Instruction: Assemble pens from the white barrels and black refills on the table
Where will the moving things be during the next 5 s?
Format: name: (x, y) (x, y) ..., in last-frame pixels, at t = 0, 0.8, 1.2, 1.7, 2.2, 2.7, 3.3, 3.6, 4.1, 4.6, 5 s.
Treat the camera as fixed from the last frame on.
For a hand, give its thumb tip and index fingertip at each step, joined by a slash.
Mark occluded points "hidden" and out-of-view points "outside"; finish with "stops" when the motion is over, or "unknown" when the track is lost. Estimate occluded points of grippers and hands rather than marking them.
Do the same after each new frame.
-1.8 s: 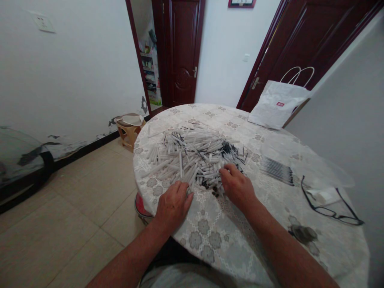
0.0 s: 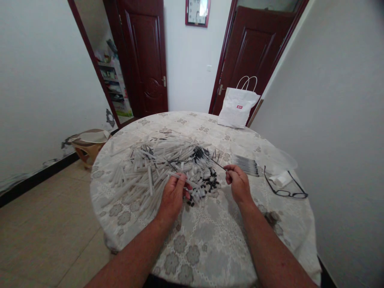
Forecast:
white pen barrel: (181, 176) (178, 174) (178, 174) (183, 177) (182, 179) (183, 174) (187, 177) (187, 177) (188, 178) stops
black pen refill: (218, 164) (210, 176) (208, 176) (204, 179) hidden hidden hidden hidden hidden hidden hidden
left hand: (185, 176)/(187, 180) (176, 171)/(178, 173) (178, 171)/(179, 174) (188, 175)/(189, 176) (186, 176)/(188, 177) (184, 175)/(186, 176) (189, 177)/(189, 176) (190, 177)/(190, 177) stops
right hand: (229, 172)/(224, 169) (224, 176)/(224, 174) (223, 176)/(222, 175) (218, 182)/(212, 178) (200, 199)/(198, 198) (195, 205)/(194, 204) (207, 181)/(209, 179) (207, 182)/(208, 180) (207, 183)/(207, 181) (209, 184)/(208, 180) (209, 183)/(208, 184)

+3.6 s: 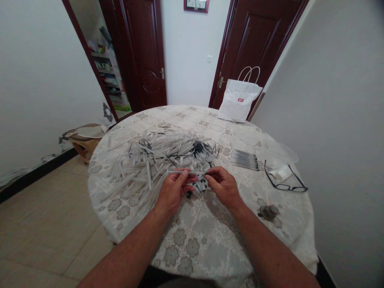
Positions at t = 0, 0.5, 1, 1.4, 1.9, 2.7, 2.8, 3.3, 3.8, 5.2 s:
white pen barrel: (186, 172) (187, 173) (188, 174) (188, 175) (188, 174) (189, 176) (189, 176) (192, 174) (222, 153) (200, 169)
left hand: (189, 172)/(189, 172) (189, 172)/(190, 173) (189, 172)/(190, 173) (190, 173)/(191, 174) (190, 173)/(191, 174) (190, 173)/(193, 176) (190, 173)/(193, 175) (196, 179)/(197, 179) (213, 192)/(214, 193) (182, 165)/(185, 161)
right hand: (206, 177)/(208, 175) (207, 178)/(206, 176) (208, 179)/(207, 175) (209, 178)/(207, 179) (209, 179)/(207, 178) (209, 178)/(209, 186) (209, 179)/(208, 184) (210, 178)/(206, 176) (229, 165)/(227, 162) (215, 174)/(212, 173)

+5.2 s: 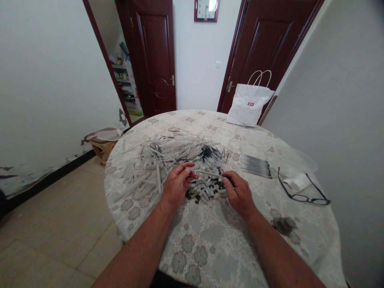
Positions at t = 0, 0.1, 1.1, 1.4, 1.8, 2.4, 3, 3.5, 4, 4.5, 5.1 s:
white pen barrel: (209, 174) (208, 174) (203, 174) (201, 174) (203, 174) (203, 175) (211, 179) (251, 171) (253, 173) (257, 177) (257, 177)
left hand: (191, 169)/(193, 165) (192, 170)/(195, 167) (190, 166)/(190, 163) (189, 165)/(189, 163) (191, 166)/(192, 164) (192, 166)/(192, 164) (208, 180)/(208, 178) (201, 178)/(202, 177) (198, 176)/(200, 175) (197, 178)/(199, 178) (198, 179)/(199, 179)
right hand: (224, 180)/(221, 178) (224, 180)/(221, 178) (216, 185)/(212, 179) (213, 186)/(210, 181) (215, 187)/(210, 182) (215, 183)/(211, 184) (217, 185)/(217, 185) (254, 176)/(252, 176) (253, 172)/(253, 172) (219, 176)/(219, 175) (221, 174)/(222, 169)

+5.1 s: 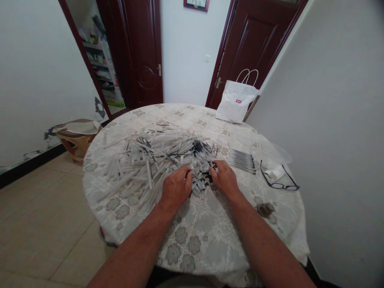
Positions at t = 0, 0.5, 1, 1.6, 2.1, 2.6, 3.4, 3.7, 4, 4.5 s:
white pen barrel: hidden hidden hidden hidden (160, 186) (173, 180) (194, 173) (194, 173) (191, 172) (201, 179)
black pen refill: hidden hidden hidden hidden (171, 161) (197, 159) (223, 174) (218, 174) (212, 174) hidden
left hand: (191, 173)/(192, 173) (197, 179)/(198, 178) (162, 208)/(162, 203) (161, 207)/(159, 210) (166, 199)/(166, 203) (182, 191)/(183, 192) (203, 175)/(197, 173) (203, 175)/(198, 174) (200, 173)/(194, 172) (210, 181)/(205, 180)
right hand: (212, 168)/(213, 164) (209, 172)/(208, 167) (187, 189)/(183, 186) (198, 181)/(195, 179) (175, 167)/(178, 166) (200, 167)/(200, 170) (217, 174)/(218, 173) (214, 177)/(214, 176) (227, 172)/(218, 166) (229, 169)/(216, 164)

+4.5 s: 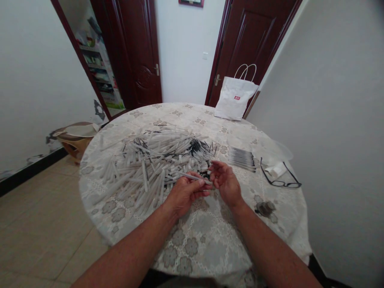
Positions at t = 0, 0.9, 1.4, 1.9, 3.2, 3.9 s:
white pen barrel: (197, 179) (185, 171) (187, 171) (187, 173) stops
small black pen end plug: hidden (217, 171) (206, 171) (205, 172) (205, 176) (205, 176)
left hand: (206, 181)/(201, 180) (194, 172)/(188, 170) (197, 173)/(191, 171) (198, 175)/(193, 172) (201, 176)/(196, 175) (201, 177)/(197, 175)
right hand: (226, 168)/(213, 163) (217, 173)/(216, 173) (208, 175)/(207, 173) (207, 176)/(207, 174) (207, 179)/(206, 177) (208, 178)/(206, 179)

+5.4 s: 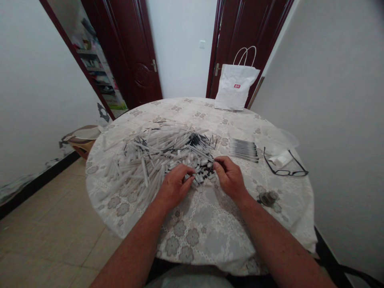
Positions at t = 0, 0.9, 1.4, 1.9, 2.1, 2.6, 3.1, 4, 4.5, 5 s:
white pen barrel: (206, 155) (208, 152) (197, 161) (196, 162) (195, 162) (197, 163) (197, 164) (189, 169) (194, 169) (238, 158)
translucent pen cap: hidden hidden (175, 161) (176, 159) (177, 159) (174, 159) (174, 161) (174, 161) (186, 166) hidden
left hand: (193, 178)/(196, 175) (203, 188)/(208, 186) (175, 160)/(177, 158) (173, 158)/(176, 159) (176, 159)/(176, 157) (172, 159)/(180, 156) (175, 159)/(179, 160) (175, 158)/(177, 158) (187, 162)/(189, 162) (195, 174)/(198, 171)
right hand: (215, 165)/(213, 163) (219, 162)/(217, 160) (214, 166)/(212, 164) (212, 167)/(210, 165) (212, 168)/(210, 167) (214, 167)/(212, 165) (214, 168)/(212, 166) (204, 177)/(198, 173) (201, 173)/(200, 175) (238, 159)/(237, 160)

